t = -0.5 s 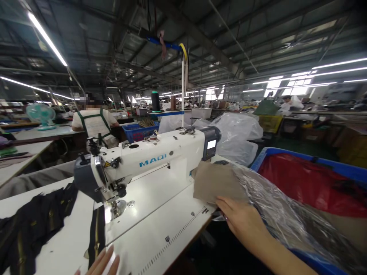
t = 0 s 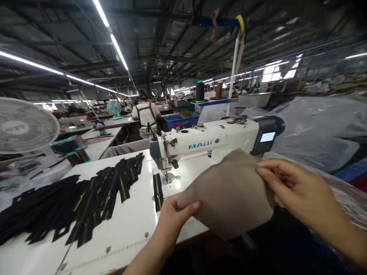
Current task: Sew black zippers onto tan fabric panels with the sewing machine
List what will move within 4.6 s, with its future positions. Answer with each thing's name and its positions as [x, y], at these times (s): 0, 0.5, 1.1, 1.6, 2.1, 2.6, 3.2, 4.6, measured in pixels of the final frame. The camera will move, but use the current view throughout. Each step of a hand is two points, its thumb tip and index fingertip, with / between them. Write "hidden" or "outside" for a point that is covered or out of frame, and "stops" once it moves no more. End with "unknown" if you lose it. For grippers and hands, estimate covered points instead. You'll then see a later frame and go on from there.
tan fabric panel: [227, 194] [201, 190] [201, 189] [203, 190] [204, 189] [213, 194] [216, 193] [206, 201]
small thread snips: hidden [257, 205] [225, 218] [234, 210] [232, 209] [219, 249] [228, 249] [193, 207]
left hand: [202, 203]/[200, 201] [215, 212]/[218, 205] [179, 205]/[184, 207] [181, 199]/[178, 202] [184, 201]/[189, 202] [187, 192]/[188, 186] [208, 216]/[190, 182] [169, 240]/[161, 191]

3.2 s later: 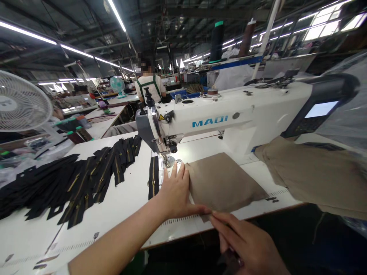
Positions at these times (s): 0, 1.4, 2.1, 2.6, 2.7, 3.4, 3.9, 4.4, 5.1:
tan fabric panel: [222, 184] [209, 192] [209, 195] [205, 189] [205, 190] [204, 191] [201, 188] [201, 193] [204, 192]
black zipper with brass teeth: [154, 177] [154, 177] [154, 177] [157, 211] [158, 218] [182, 199] [175, 199] [177, 203] [178, 199]
small thread snips: [232, 258] [192, 196] [193, 201] [189, 194] [189, 195] [191, 198] stops
left hand: [210, 211]/[191, 168] [159, 236]/[153, 179] [180, 266]/[188, 231] [153, 247]/[163, 224] [150, 246]/[163, 230] [168, 185]/[173, 184] [171, 189]/[175, 183] [172, 191]/[176, 177] [181, 224]/[177, 181]
right hand: [227, 231]/[209, 213] [183, 196]/[179, 177] [186, 198]/[178, 181] [181, 191]/[177, 179] [183, 192]/[177, 179] [185, 197]/[170, 181] [185, 197]/[174, 178] stops

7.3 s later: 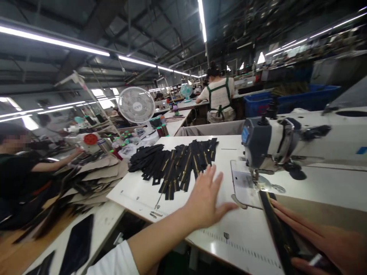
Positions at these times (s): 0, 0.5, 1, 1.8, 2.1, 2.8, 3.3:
tan fabric panel: [324, 233] [325, 233] [327, 234] [351, 250] [353, 248] [350, 246] [352, 244]
black slotted zipper facing strip: hidden [149, 165] [162, 162] [247, 239] [250, 237] [284, 230] [280, 225]
small thread snips: [314, 260] [312, 258] [310, 256] [307, 249] stops
left hand: [234, 207]/[222, 174] [152, 170]/[150, 167] [164, 164]/[161, 163] [238, 260]/[249, 235] [241, 253]/[249, 229] [263, 200]/[272, 199] [268, 204]/[277, 204]

